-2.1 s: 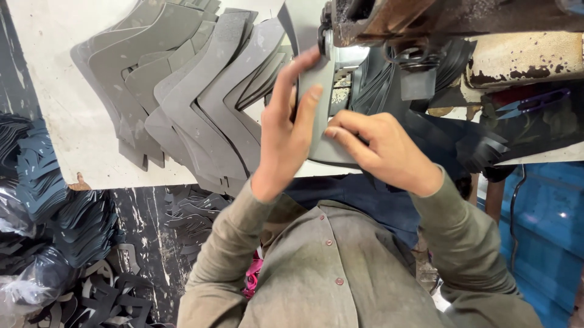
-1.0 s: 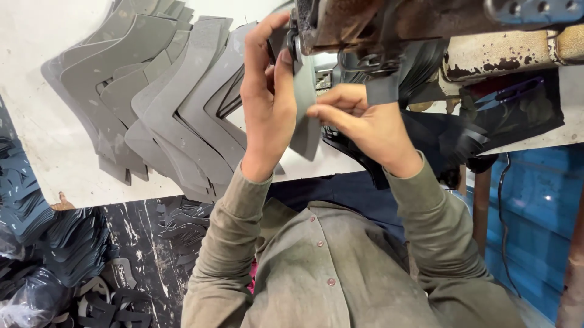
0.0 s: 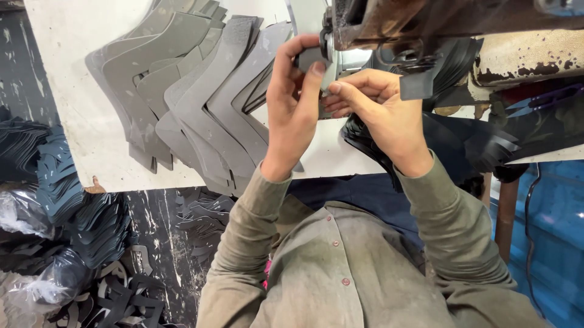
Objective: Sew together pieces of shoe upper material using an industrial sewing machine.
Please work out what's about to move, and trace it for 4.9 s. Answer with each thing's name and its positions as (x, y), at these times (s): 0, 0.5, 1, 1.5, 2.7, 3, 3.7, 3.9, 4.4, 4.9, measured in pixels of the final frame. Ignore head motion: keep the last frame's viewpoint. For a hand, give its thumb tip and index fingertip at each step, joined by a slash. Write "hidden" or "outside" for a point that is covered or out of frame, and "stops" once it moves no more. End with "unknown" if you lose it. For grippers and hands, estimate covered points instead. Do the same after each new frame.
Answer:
grey V-shaped shoe piece: (308, 23) (283, 20) (283, 20) (283, 20) hidden hidden hidden hidden hidden hidden
grey V-shaped shoe piece: (222, 97) (222, 97) (228, 115) (328, 150) (319, 146) (307, 146) (326, 147) (336, 125) (336, 97) (352, 82)
black V-shaped shoe piece: hidden (401, 120) (400, 106) (308, 192) hidden hidden hidden hidden hidden hidden
left hand: (322, 68)/(319, 42) (281, 64)/(264, 27) (189, 135)/(182, 122) (286, 144)/(295, 124) (332, 85)/(336, 67) (330, 66)/(327, 45) (344, 82)/(333, 44) (339, 107)/(331, 76) (344, 109)/(329, 79) (338, 68)/(333, 45)
right hand: (341, 86)/(332, 88) (404, 135)/(421, 131) (416, 120)/(416, 131) (336, 175)/(332, 170) (315, 178)/(313, 175) (315, 168)/(314, 165) (346, 149)/(340, 147) (354, 135)/(350, 133) (379, 95)/(380, 90) (380, 82)/(393, 75)

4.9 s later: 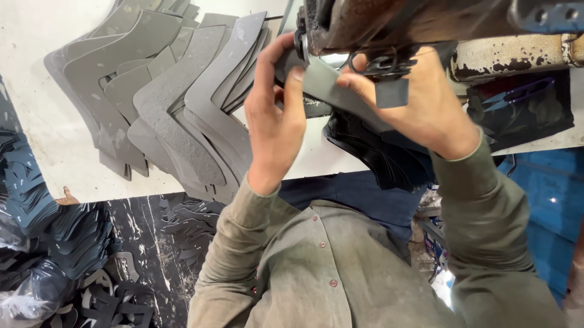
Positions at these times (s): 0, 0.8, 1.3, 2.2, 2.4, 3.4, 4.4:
grey V-shaped shoe piece: (319, 80) (296, 74) (288, 36) (278, 23) (278, 23) hidden hidden
grey V-shaped shoe piece: (201, 98) (201, 98) (201, 98) (208, 102) (182, 106) (300, 165) (297, 145)
black V-shaped shoe piece: hidden hidden hidden (432, 110) (403, 116) (318, 134) hidden
left hand: (299, 68)/(291, 44) (295, 85)/(288, 49) (299, 83)/(293, 54) (215, 107)/(186, 103) (177, 117)/(179, 111) (290, 118)/(303, 89) (303, 73)/(294, 46)
right hand: (342, 81)/(356, 74) (317, 110)/(309, 111) (321, 87)/(313, 89) (438, 104)/(444, 98) (417, 115)/(418, 107) (311, 198)/(310, 193) (313, 157)/(306, 153)

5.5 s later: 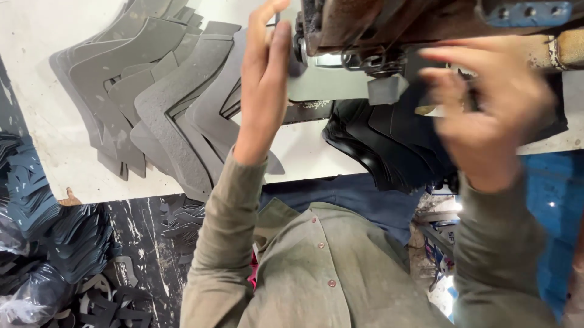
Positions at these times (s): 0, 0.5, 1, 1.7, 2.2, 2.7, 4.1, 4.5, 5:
grey V-shaped shoe piece: (306, 84) (320, 97) (323, 129) (302, 124) (308, 95) (313, 87) (272, 31) hidden hidden
black V-shaped shoe piece: hidden (426, 120) (426, 120) (426, 120) (426, 120) (426, 120) (426, 120) (426, 120) (376, 149)
stack of black shoe pieces: (383, 137) (383, 137) (383, 137) (383, 137) (383, 137) (383, 137) (383, 137) (394, 123) (372, 121)
left hand: (286, 35)/(285, 15) (299, 52)/(303, 33) (302, 92)/(296, 57) (313, 137)/(296, 100) (308, 103)/(292, 71) (295, 59)/(292, 35) (289, 56)/(281, 39) (344, 135)/(336, 133) (352, 168)/(347, 171)
right hand: (434, 79)/(442, 64) (578, 126)/(565, 120) unknown

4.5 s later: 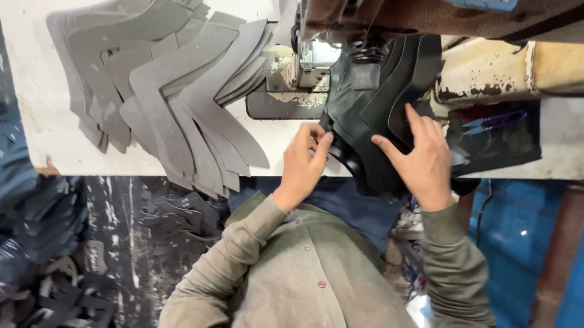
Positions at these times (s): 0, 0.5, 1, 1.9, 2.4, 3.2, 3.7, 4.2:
grey V-shaped shoe piece: (199, 97) (199, 97) (199, 97) (199, 97) (209, 105) (279, 178) (293, 148) (275, 154)
black V-shaped shoe piece: (406, 114) (351, 140) (352, 145) (348, 138) (360, 141) (214, 237) (248, 103) (249, 62)
stack of black shoe pieces: (374, 123) (354, 125) (346, 134) (342, 134) (362, 136) stops
left hand: (326, 132)/(319, 130) (334, 168)/(328, 171) (362, 205)/(359, 196) (254, 181)/(256, 169) (179, 115)/(170, 104) (221, 139)/(253, 132) (282, 105)/(284, 72) (280, 74)/(281, 49)
right hand: (372, 141)/(405, 105) (345, 175)/(356, 125) (359, 162)/(373, 126) (349, 145)/(370, 136) (377, 140)/(380, 136) (272, 207)/(277, 204) (275, 185)/(273, 180) (272, 165)/(271, 165)

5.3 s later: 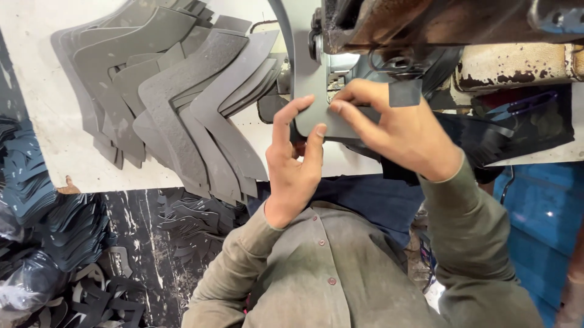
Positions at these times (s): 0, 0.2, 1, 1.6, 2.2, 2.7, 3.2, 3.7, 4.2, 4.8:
grey V-shaped shoe piece: (312, 109) (320, 93) (319, 76) (313, 72) (301, 22) hidden hidden hidden hidden hidden
grey V-shaped shoe piece: (205, 107) (205, 107) (205, 107) (205, 107) (205, 107) (205, 107) (198, 105) (285, 163) (309, 156) (296, 154)
black V-shaped shoe piece: hidden hidden hidden hidden hidden (407, 111) (364, 118) (274, 187) hidden hidden
left hand: (323, 128)/(308, 98) (320, 109)/(307, 80) (313, 72)/(310, 48) (309, 95)/(305, 61) (316, 55)/(314, 40) (267, 81)/(255, 57) (191, 119)/(183, 116) (265, 149)/(281, 136) (309, 121)/(319, 87) (313, 80)/(316, 58)
right hand: (341, 109)/(340, 101) (351, 93)/(359, 83) (335, 106)/(328, 104) (329, 109)/(322, 109) (337, 84)/(328, 84) (399, 103)/(414, 98) (367, 138)/(364, 137) (298, 184)/(304, 179) (312, 193)/(311, 190) (305, 175)/(304, 174)

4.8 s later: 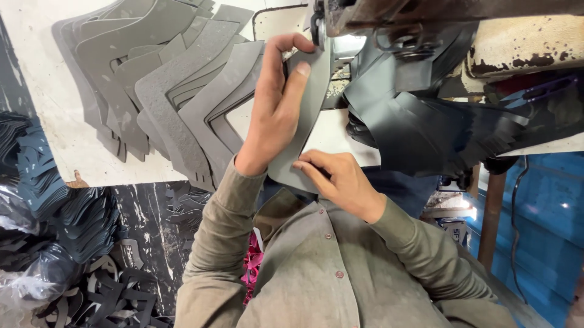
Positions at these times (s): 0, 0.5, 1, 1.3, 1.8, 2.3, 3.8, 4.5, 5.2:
grey V-shaped shoe piece: (294, 146) (304, 138) (310, 88) (319, 62) (312, 62) (302, 49) (288, 32) (288, 32) hidden
grey V-shaped shoe piece: (193, 111) (193, 111) (193, 111) (193, 111) (193, 111) (193, 111) (183, 114) (304, 164) (291, 153)
black V-shaped shoe piece: (388, 114) (388, 114) hidden hidden hidden hidden (357, 123) (288, 163) (282, 79)
left hand: (305, 69)/(308, 45) (317, 60)/(310, 32) (319, 107)/(300, 73) (311, 73)/(297, 42) (304, 54)/(299, 26) (299, 91)/(298, 55) (192, 127)/(190, 123) (286, 116)/(307, 94) (305, 74)/(305, 56)
right hand: (300, 167)/(300, 166) (321, 140)/(320, 139) (340, 82)/(339, 79) (353, 63)/(360, 59) (327, 90)/(323, 90) (324, 99)/(316, 100) (366, 134)/(365, 130) (319, 198)/(320, 193) (296, 173)/(295, 169)

